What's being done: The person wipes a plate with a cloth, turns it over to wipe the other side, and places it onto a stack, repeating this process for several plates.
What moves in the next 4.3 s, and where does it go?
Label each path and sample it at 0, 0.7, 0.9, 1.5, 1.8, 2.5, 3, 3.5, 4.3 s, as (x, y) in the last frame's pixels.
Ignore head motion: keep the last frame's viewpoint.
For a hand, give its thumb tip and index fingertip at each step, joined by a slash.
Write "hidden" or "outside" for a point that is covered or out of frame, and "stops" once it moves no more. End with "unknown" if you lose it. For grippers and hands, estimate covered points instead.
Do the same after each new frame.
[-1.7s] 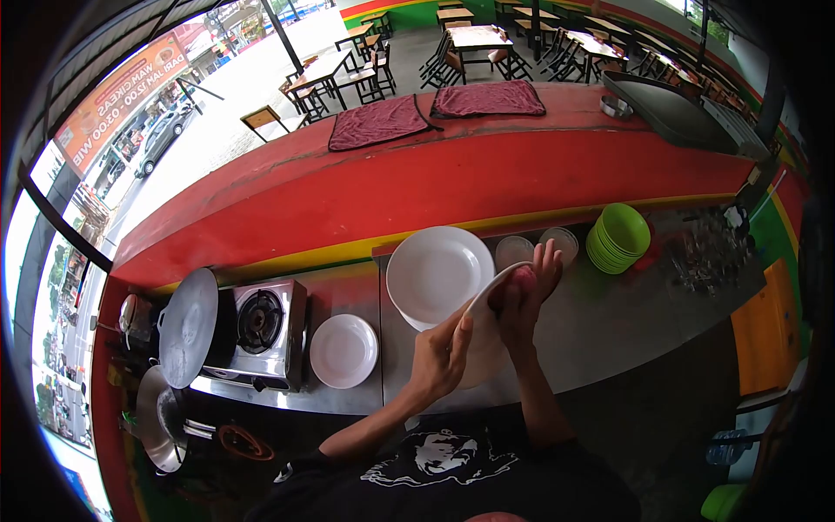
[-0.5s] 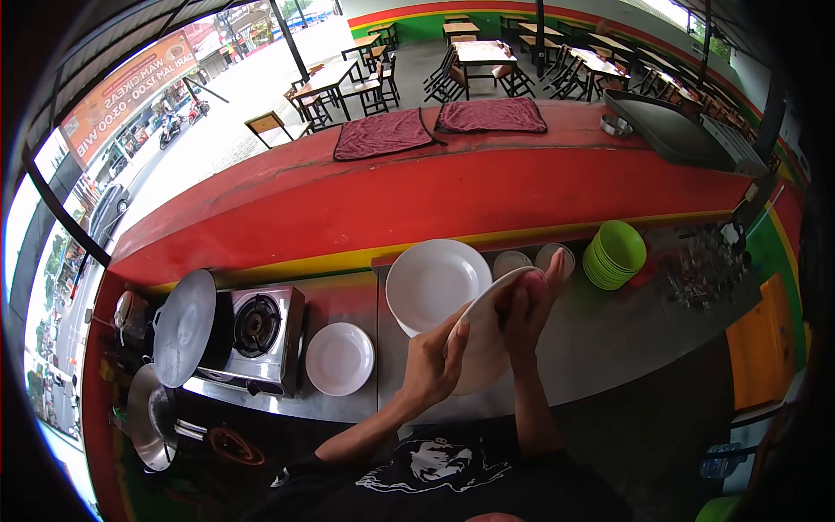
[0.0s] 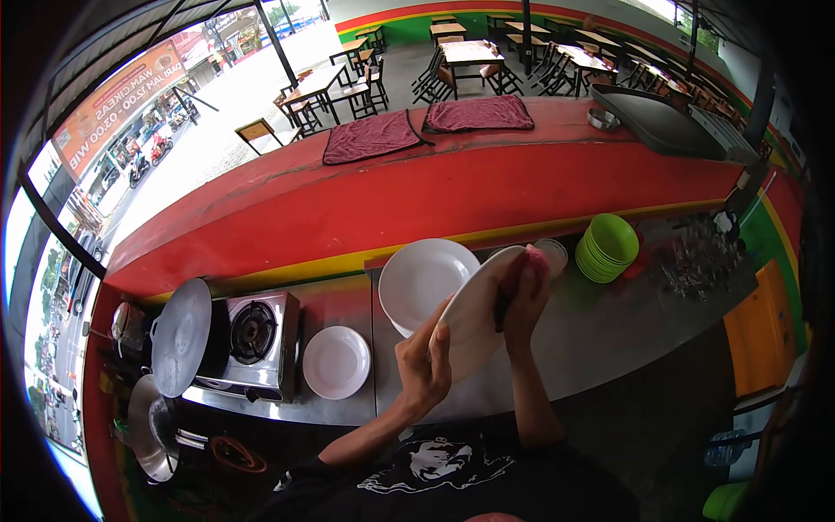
pink cloth with dark edging: (524, 274) (548, 282) (513, 289) (494, 305) (484, 307) (569, 291) (612, 314) (559, 303) (554, 337)
white plate: (480, 311) (500, 310) (477, 328) (470, 282) (489, 304) (460, 314) (524, 340) (513, 328) (502, 323)
left hand: (440, 327)/(447, 302) (454, 331)/(450, 276) (452, 306)/(455, 295) (411, 289)/(425, 280) (428, 298)/(445, 294) (383, 288)/(415, 286) (434, 307)/(478, 297) (480, 328)/(474, 341) (422, 347)/(444, 338)
right hand: (530, 267)/(526, 251) (545, 269)/(553, 257) (505, 287)/(525, 256) (462, 314)/(501, 271) (429, 335)/(461, 286) (591, 278)/(562, 251) (629, 318)/(596, 293) (559, 298)/(558, 276) (565, 330)/(542, 317)

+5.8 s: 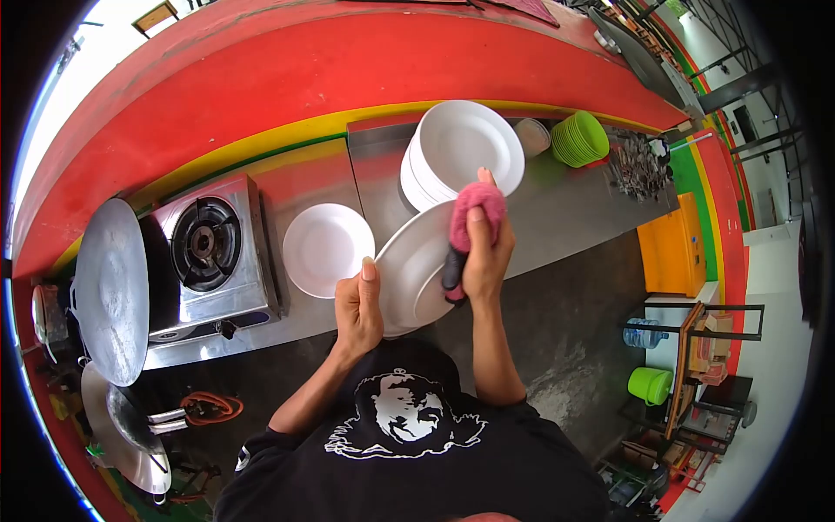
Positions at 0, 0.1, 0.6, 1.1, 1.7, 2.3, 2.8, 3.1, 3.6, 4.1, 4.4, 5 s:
pink cloth with dark edging: (472, 222) (481, 232) (433, 289) (401, 281) (392, 292) (439, 289) (493, 241) (523, 208) (527, 219) (484, 146) (476, 143) (393, 204)
white plate: (417, 269) (411, 266) (381, 300) (343, 283) (331, 254) (327, 234) (318, 225) stops
white plate: (471, 149) (471, 149) (471, 149) (471, 149) (471, 149) (471, 149) (471, 149) (471, 152) (465, 150) (509, 176) (442, 196) (388, 248)
left hand: (365, 266)/(370, 302) (348, 266)/(354, 304) (297, 275)/(326, 294) (301, 295)/(290, 274) (307, 282)/(309, 286) (316, 267)/(322, 273) (374, 227)/(380, 233) (450, 149)/(410, 140) (436, 145)/(415, 129) (470, 146)/(466, 132) (394, 159)/(401, 153) (341, 220)/(350, 210)
right hand: (475, 208)/(487, 174) (487, 217)/(480, 193) (435, 276)/(412, 275) (390, 274)/(392, 267) (386, 276)/(386, 274) (456, 267)/(442, 270) (510, 234)/(503, 225) (537, 203)/(530, 194) (546, 213)/(533, 204) (467, 187)/(483, 140) (463, 172)/(480, 133) (373, 238)/(391, 191)

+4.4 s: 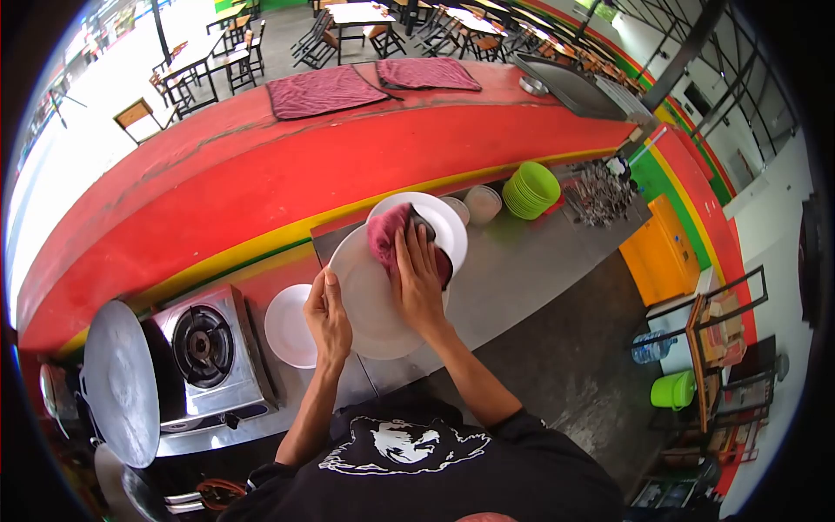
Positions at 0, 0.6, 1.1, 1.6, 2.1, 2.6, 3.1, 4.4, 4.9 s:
pink cloth with dark edging: (402, 240) (345, 306) (312, 362) (340, 349) (382, 333) (346, 380) (394, 403) (494, 491) (520, 478)
white plate: (382, 292) (349, 342) (317, 347) (303, 344) (382, 358) (355, 351) (382, 417) (446, 461) (456, 474)
left hand: (330, 273)/(339, 264) (302, 326)/(310, 316) (264, 351)/(279, 341) (254, 351)/(264, 337) (332, 341)/(340, 331) (297, 346)/(312, 338) (328, 408)/(345, 401) (376, 481)/(391, 455) (395, 487)/(416, 478)
right hand: (397, 268)/(403, 231) (334, 335)/(341, 295) (309, 403)/(298, 367) (340, 381)/(339, 346) (365, 343)/(375, 309) (335, 413)/(329, 379) (379, 416)/(383, 383) (510, 477)/(500, 453) (539, 470)/(522, 459)

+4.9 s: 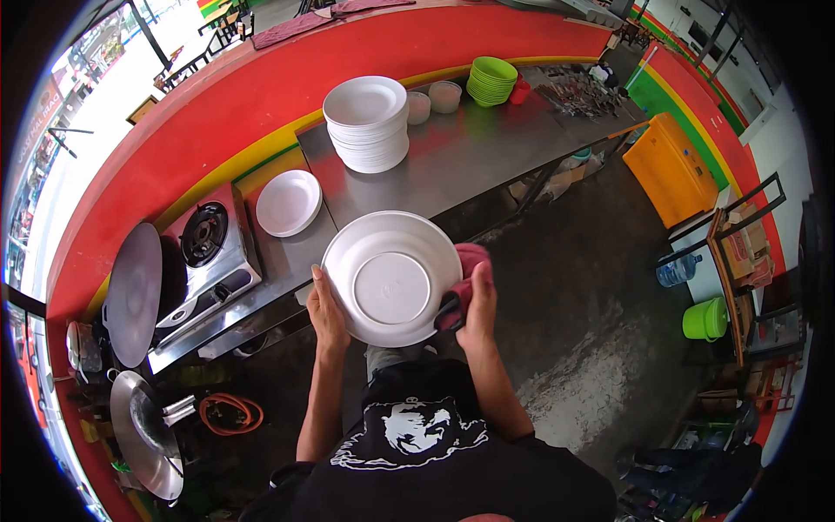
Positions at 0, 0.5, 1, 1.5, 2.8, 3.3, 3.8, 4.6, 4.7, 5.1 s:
pink cloth with dark edging: (463, 281) (377, 271) (411, 286) (384, 251) (445, 221) (380, 251) (384, 278) (418, 280) (425, 269) (420, 277)
white plate: (391, 279) (392, 297) (361, 278) (390, 309) (389, 248) (403, 295) (387, 247) (431, 257) (443, 266) (442, 258)
left hand: (313, 272)/(343, 276) (347, 280)/(357, 305) (292, 289)/(326, 303) (340, 284)/(359, 313) (284, 245)/(342, 238) (350, 267)/(367, 274) (317, 263)/(342, 253) (362, 254)/(390, 251) (372, 254)/(399, 247) (361, 243)/(396, 247)
right hand: (482, 263)/(462, 255) (372, 300)/(376, 253) (395, 312)/(419, 268) (381, 268)/(377, 223) (447, 194)/(425, 193) (380, 267)/(376, 226) (367, 324)/(365, 275) (400, 322)/(401, 285) (403, 314)/(403, 274) (404, 323)/(402, 292)

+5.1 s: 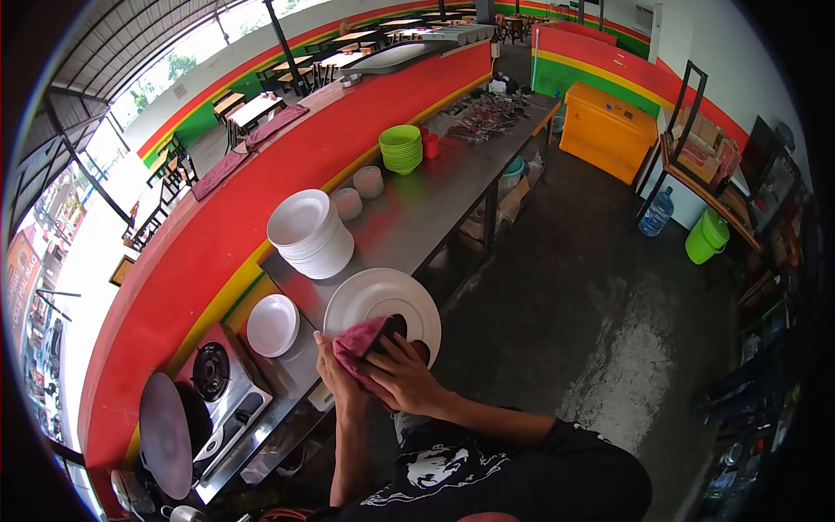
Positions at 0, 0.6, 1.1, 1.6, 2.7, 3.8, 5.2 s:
pink cloth with dark edging: (368, 346) (425, 315) (462, 328) (500, 320) (349, 335) (288, 312) (352, 222)
white plate: (382, 325) (378, 344) (429, 368) (440, 363) (335, 366) (284, 331) (275, 338)
left hand: (313, 337)/(343, 330) (313, 344)/(344, 358) (391, 376)/(379, 394) (378, 365)/(375, 355) (293, 380)/(298, 377) (252, 343)/(250, 345) (275, 228)/(264, 242)
right hand: (371, 387)/(356, 362) (429, 312)/(427, 297) (476, 298)/(462, 317) (527, 302)/(505, 314) (345, 316)/(349, 315) (281, 304)/(292, 300) (353, 210)/(350, 214)

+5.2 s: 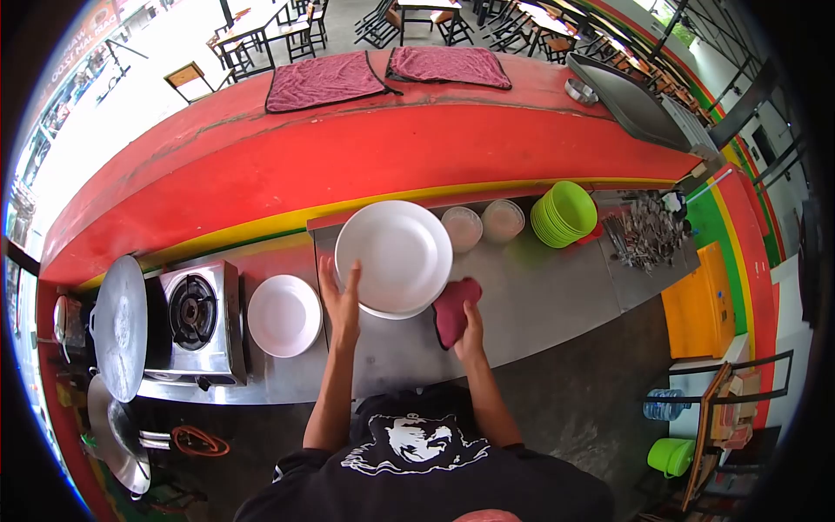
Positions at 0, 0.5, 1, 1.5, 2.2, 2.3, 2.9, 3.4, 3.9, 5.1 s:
pink cloth with dark edging: (455, 309) (466, 284) (382, 216) (261, 342) (254, 355) (252, 344) (194, 311) (248, 332) (225, 327) (188, 340)
white plate: (394, 256) (392, 261) (346, 265) (253, 321) (233, 356) (231, 360) (199, 365) (215, 311) (235, 353) (236, 336)
left hand: (352, 265)/(327, 256) (371, 287)/(338, 269) (293, 286)/(296, 263) (194, 340)/(202, 321) (174, 366)/(181, 342) (174, 369)/(179, 344) (150, 375)/(148, 352) (166, 393)/(151, 362) (165, 352)/(192, 337) (157, 339)/(192, 328)
right hand: (468, 300)/(460, 289) (475, 280)/(470, 264) (381, 252)/(388, 213) (262, 370)/(263, 347) (247, 377)/(255, 347) (242, 363)/(258, 331) (193, 332)/(193, 298) (226, 322)/(242, 300) (228, 335)/(214, 305) (177, 366)/(180, 313)

